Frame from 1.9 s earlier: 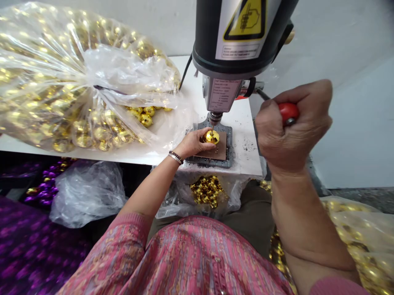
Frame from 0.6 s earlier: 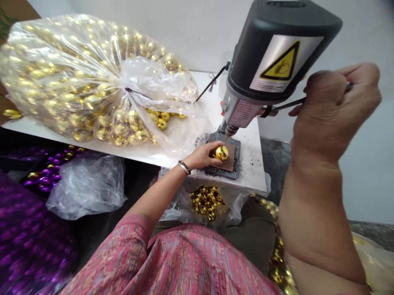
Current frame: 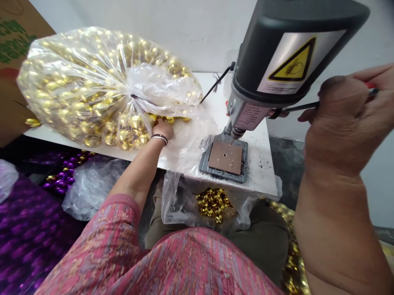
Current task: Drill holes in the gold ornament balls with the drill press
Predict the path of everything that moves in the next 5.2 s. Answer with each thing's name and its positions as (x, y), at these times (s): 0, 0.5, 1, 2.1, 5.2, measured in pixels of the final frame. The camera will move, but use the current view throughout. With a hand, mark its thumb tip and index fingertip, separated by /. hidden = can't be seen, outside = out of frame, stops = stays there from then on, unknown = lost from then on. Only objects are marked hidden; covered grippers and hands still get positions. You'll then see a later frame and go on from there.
drill press lever with red knob: hidden (349, 98) (352, 100) (346, 107) hidden
gold ornament ball: hidden (194, 132) (221, 145) (228, 151) hidden
gold ornament ball: hidden hidden (186, 136) (186, 136) (222, 147)
left hand: (176, 127)/(172, 126) (196, 135)/(196, 125) (224, 150)/(222, 140) (229, 159)/(232, 145) (225, 151)/(218, 144)

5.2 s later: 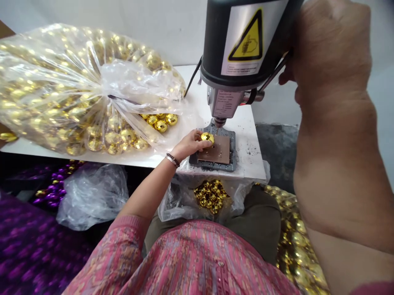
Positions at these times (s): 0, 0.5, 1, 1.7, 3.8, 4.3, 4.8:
drill press lever with red knob: hidden hidden hidden (281, 122) (307, 66) hidden hidden
gold ornament ball: (207, 139) (215, 140) (217, 142) (216, 143) hidden hidden hidden
gold ornament ball: (161, 126) (161, 126) (161, 126) (161, 126) (179, 129) (207, 140) (215, 142)
left hand: (212, 143)/(205, 137) (215, 149)/(212, 134) (215, 151)/(217, 135) (216, 151)/(217, 134) (182, 132)/(181, 128) (211, 141)/(207, 135) (215, 151)/(215, 136)

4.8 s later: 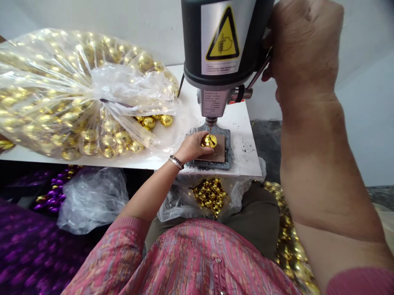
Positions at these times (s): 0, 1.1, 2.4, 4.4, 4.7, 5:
drill press lever with red knob: hidden (265, 126) hidden (268, 60) (298, 54) (279, 104)
gold ornament ball: (210, 142) (211, 142) (211, 189) hidden hidden hidden
gold ornament ball: (166, 120) (166, 120) (164, 121) (211, 141) stops
left hand: (211, 150)/(210, 136) (213, 151)/(213, 137) (176, 128)/(178, 124) (213, 149)/(214, 137) stops

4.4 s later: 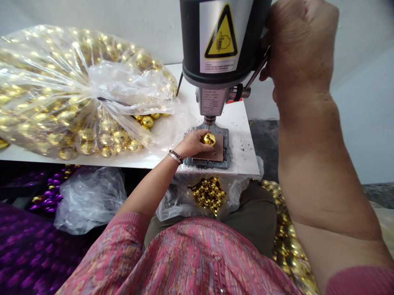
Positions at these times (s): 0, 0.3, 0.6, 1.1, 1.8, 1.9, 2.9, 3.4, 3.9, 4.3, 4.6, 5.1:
drill press lever with red knob: (266, 59) (295, 53) (276, 103) (264, 122) (282, 95) (292, 70) (288, 79) (287, 81) (290, 74) (267, 58) (265, 62) (268, 59)
gold ornament ball: hidden hidden hidden hidden hidden hidden hidden (180, 138) (182, 138) (199, 140) (202, 139) (209, 141)
left hand: (212, 148)/(213, 136) (212, 148)/(213, 134) (212, 148)/(213, 134) (213, 149)/(213, 135) (212, 150)/(213, 137) (210, 152)/(212, 136) (156, 122)/(153, 118) (178, 146)/(180, 132) (184, 143)/(184, 131) (203, 142)/(202, 137) (207, 143)/(204, 134) (211, 149)/(211, 133)
right hand: outside/(279, 23) (276, 37)/(288, 50) (261, 98)/(265, 106) (250, 117)/(252, 118) (265, 89)/(265, 99) (281, 61)/(277, 79) (273, 69)/(271, 80) (271, 73)/(277, 85) (277, 58)/(280, 73) (281, 1)/(286, 25) outside/(283, 22) (277, 3)/(289, 25)

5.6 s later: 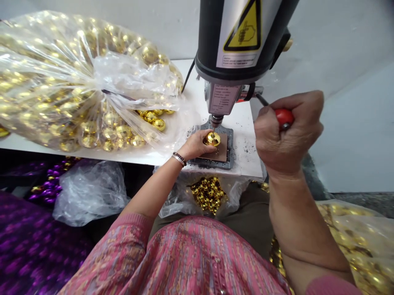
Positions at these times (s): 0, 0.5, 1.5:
drill press lever with red knob: (281, 117) (274, 127) hidden
gold ornament ball: (213, 140) (213, 140) (212, 161)
left hand: (215, 149)/(215, 133) (215, 149)/(216, 139) (209, 166)/(212, 148)
right hand: (267, 109)/(269, 110) (261, 119)/(260, 119) unknown

